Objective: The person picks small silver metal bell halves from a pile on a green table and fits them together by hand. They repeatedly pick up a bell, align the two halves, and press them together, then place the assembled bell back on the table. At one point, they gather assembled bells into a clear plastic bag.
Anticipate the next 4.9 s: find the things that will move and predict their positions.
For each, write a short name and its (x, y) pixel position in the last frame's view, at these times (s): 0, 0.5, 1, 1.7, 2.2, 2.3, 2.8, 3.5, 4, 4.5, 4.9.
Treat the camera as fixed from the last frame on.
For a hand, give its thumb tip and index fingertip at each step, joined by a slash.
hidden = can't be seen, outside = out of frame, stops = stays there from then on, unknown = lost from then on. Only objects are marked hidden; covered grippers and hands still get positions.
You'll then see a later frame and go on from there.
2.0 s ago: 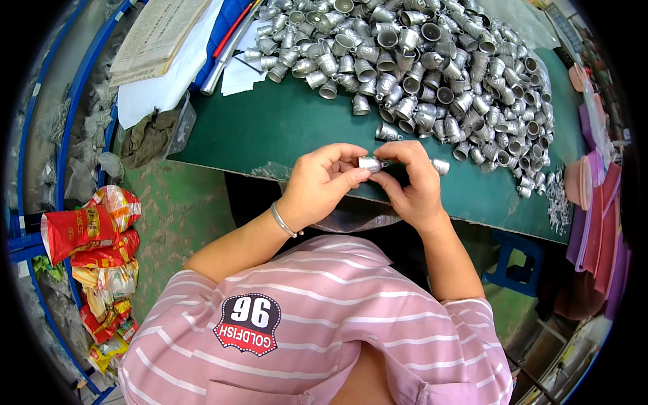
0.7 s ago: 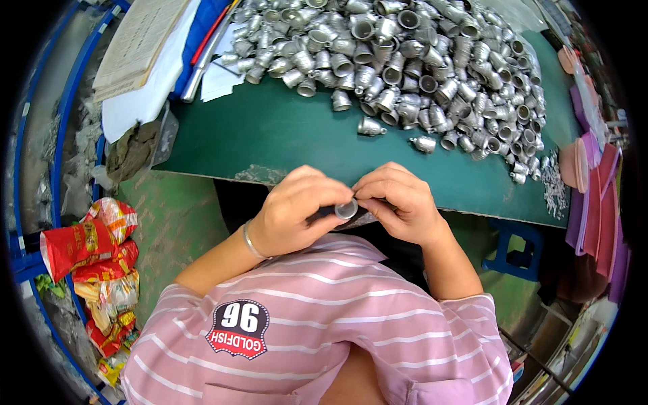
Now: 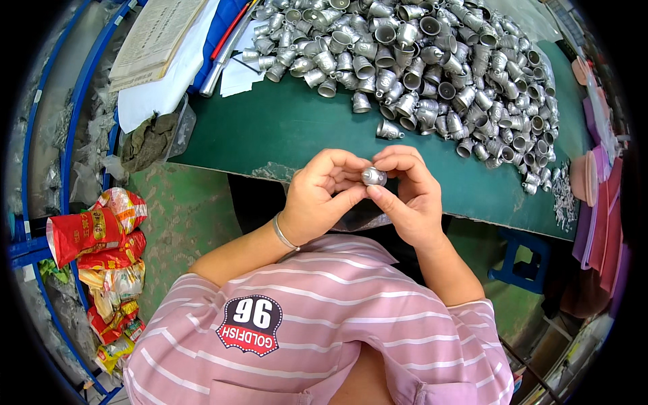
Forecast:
small silver bell: (388, 130) (388, 130) (388, 130) (386, 129) (366, 175) (366, 176) (364, 177) (364, 190) hidden hidden hidden
small silver bell: hidden hidden hidden hidden hidden hidden (428, 125) (428, 125) (426, 114) (372, 179) (369, 177)
left hand: (365, 195)/(362, 161) (356, 188)/(356, 162) (356, 196)/(353, 160) (350, 212)/(363, 197) (360, 190)/(363, 162) (361, 192)/(362, 164) (356, 193)/(358, 164) (359, 199)/(358, 172) (360, 211)/(370, 196) (367, 201)/(364, 161) (363, 187)/(358, 166)
right hand: (371, 189)/(377, 166) (381, 172)/(372, 160) (376, 190)/(376, 162) (401, 140)/(404, 123) (372, 187)/(368, 175) (372, 187)/(369, 175) (379, 174)/(370, 166) (370, 197)/(370, 177) (430, 128)/(435, 111) (376, 188)/(375, 168) (385, 175)/(379, 168)

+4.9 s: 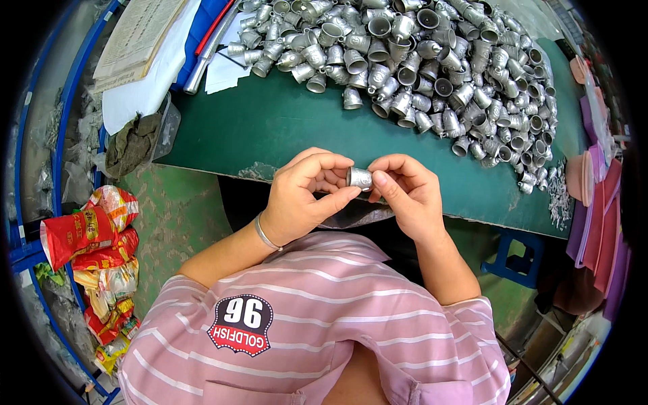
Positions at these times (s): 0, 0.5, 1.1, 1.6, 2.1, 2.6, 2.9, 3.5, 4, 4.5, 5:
small silver bell: (359, 179) (361, 182) (357, 182) (339, 214) hidden hidden hidden hidden hidden hidden hidden
small silver bell: hidden hidden hidden hidden (391, 149) (375, 151) (370, 149) (451, 8) (484, 9) hidden hidden
small silver bell: hidden hidden hidden hidden (424, 112) (424, 112) (424, 112) (424, 112) (424, 112) (402, 116) (377, 154)
left hand: (353, 188)/(349, 165) (346, 184)/(351, 171) (350, 195)/(351, 163) (336, 217)/(346, 210) (364, 175)/(369, 153) (371, 165)/(369, 145) (362, 164)/(361, 136) (333, 157)/(335, 144) (330, 158)/(334, 146) (352, 157)/(355, 128) (361, 178)/(364, 148)
right hand: (377, 176)/(371, 168) (372, 180)/(368, 171) (372, 190)/(370, 176) (410, 167)/(409, 163) (407, 149)/(407, 149) (399, 139)/(388, 141) (381, 151)/(383, 151) outside/(454, 3) (493, 7)/(484, 2) (403, 137)/(408, 121) (388, 162)/(376, 148)

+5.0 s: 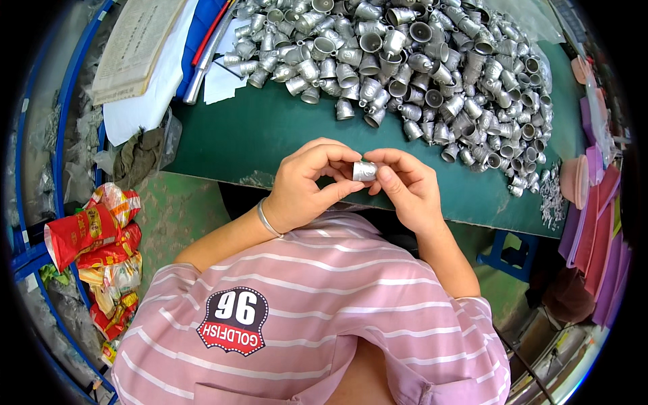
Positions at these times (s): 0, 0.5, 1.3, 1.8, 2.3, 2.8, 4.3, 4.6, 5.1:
small silver bell: (364, 171) (365, 176) (332, 212) hidden hidden hidden hidden hidden hidden
small silver bell: (412, 130) (412, 130) (412, 130) (374, 169) (358, 170) (352, 169) (354, 179) stops
left hand: (353, 185)/(355, 158) (352, 191)/(354, 160) (323, 214)/(335, 206) (343, 197)/(346, 168) (349, 184)/(349, 158) (344, 182)/(345, 152) (353, 197)/(353, 175) (352, 197)/(351, 178) (357, 204)/(345, 185)
right hand: (377, 172)/(367, 157) (383, 173)/(374, 154) (415, 142)/(424, 130) (370, 180)/(368, 157) (373, 166)/(367, 151) (376, 162)/(369, 148) (369, 165)/(369, 168) (368, 165)/(368, 169) (366, 168)/(364, 171)

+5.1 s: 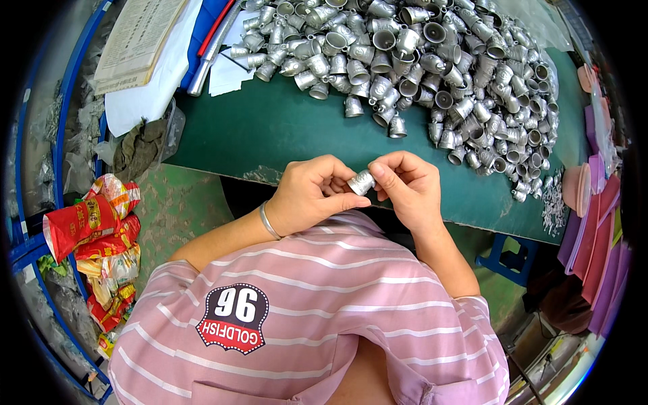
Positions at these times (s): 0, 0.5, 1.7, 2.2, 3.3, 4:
small silver bell: (360, 182) (359, 183) (335, 203) hidden hidden hidden
small silver bell: (398, 127) (398, 127) (400, 139) (376, 164) (357, 179) hidden
left hand: (363, 203)/(351, 184) (359, 206)/(352, 175) (326, 213)/(350, 176) (329, 217)/(340, 211) (354, 192)/(348, 155) (317, 217)/(328, 214)
right hand: (373, 167)/(371, 169) (376, 177)/(373, 173) (403, 148)/(408, 131) (378, 173)/(380, 147) (370, 185)/(367, 172) (438, 167)/(449, 150)

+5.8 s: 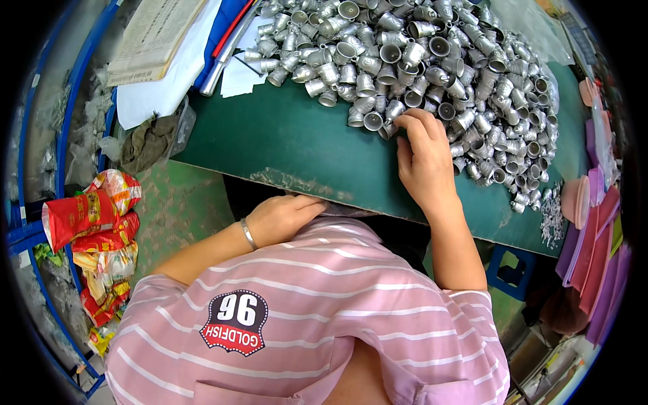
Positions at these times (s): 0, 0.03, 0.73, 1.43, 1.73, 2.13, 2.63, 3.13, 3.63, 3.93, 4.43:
small silver bell: (388, 131) (388, 130) (366, 173) (363, 184) (340, 217) hidden hidden hidden hidden hidden hidden
small silver bell: (373, 122) (373, 122) (373, 122) (373, 122) (373, 122) (367, 141) (358, 176) (354, 176) (336, 207) (320, 212) (319, 221)
small silver bell: hidden hidden (393, 115) (393, 115) (393, 115) (393, 115) (393, 115) (393, 115) (393, 115) (393, 115) (379, 158)
left hand: (308, 220)/(321, 210) (311, 220)/(324, 210) (355, 188)/(361, 159) (357, 194)/(356, 156) (328, 222)/(339, 208) (321, 225)/(334, 209) (349, 193)/(355, 163) (350, 188)/(349, 157) (334, 213)/(344, 194) (319, 216)/(329, 190) (315, 223)/(328, 210)
right hand: (404, 141)/(402, 122) (403, 141)/(401, 123) (373, 183)/(378, 167) (370, 194)/(374, 179) (393, 168)/(389, 161) (386, 143)/(375, 125) (370, 182)/(366, 169) (370, 184)/(367, 167) (380, 178)/(375, 166) (393, 132)/(404, 114) (371, 169)/(382, 144)

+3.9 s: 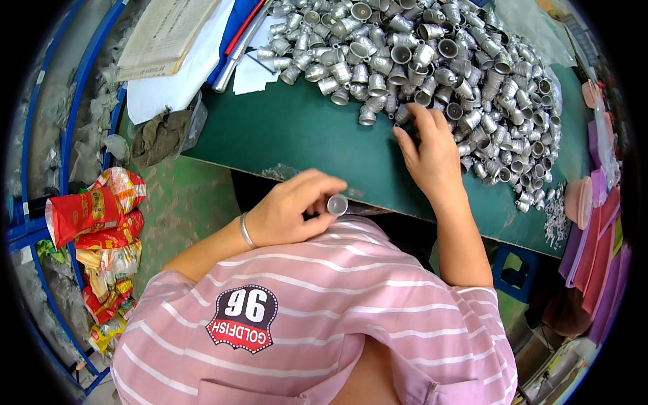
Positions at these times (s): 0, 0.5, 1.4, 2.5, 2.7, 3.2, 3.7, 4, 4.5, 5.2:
small silver bell: (403, 114) (390, 155) (366, 173) hidden hidden hidden hidden hidden hidden hidden
small silver bell: (367, 115) (367, 115) (367, 115) (367, 115) (367, 129) (368, 165) (369, 169) (367, 162) (365, 168) (362, 170)
left hand: (330, 213)/(342, 186) (325, 220)/(339, 207) (355, 186)/(358, 161) (332, 225)/(341, 213) (343, 221)/(350, 208) (367, 180)/(363, 152) (362, 175)/(367, 160) (355, 159)/(365, 157) (339, 139)/(363, 166) (361, 184)/(353, 139)
right hand: (403, 131)/(413, 114) (381, 166)/(392, 142) (379, 175)/(374, 160) (384, 136)/(386, 118) (369, 133)/(369, 113) (382, 157)/(378, 152) (383, 162)/(378, 163) (371, 170)/(369, 157) (371, 169)/(367, 166) (372, 182)/(374, 163)

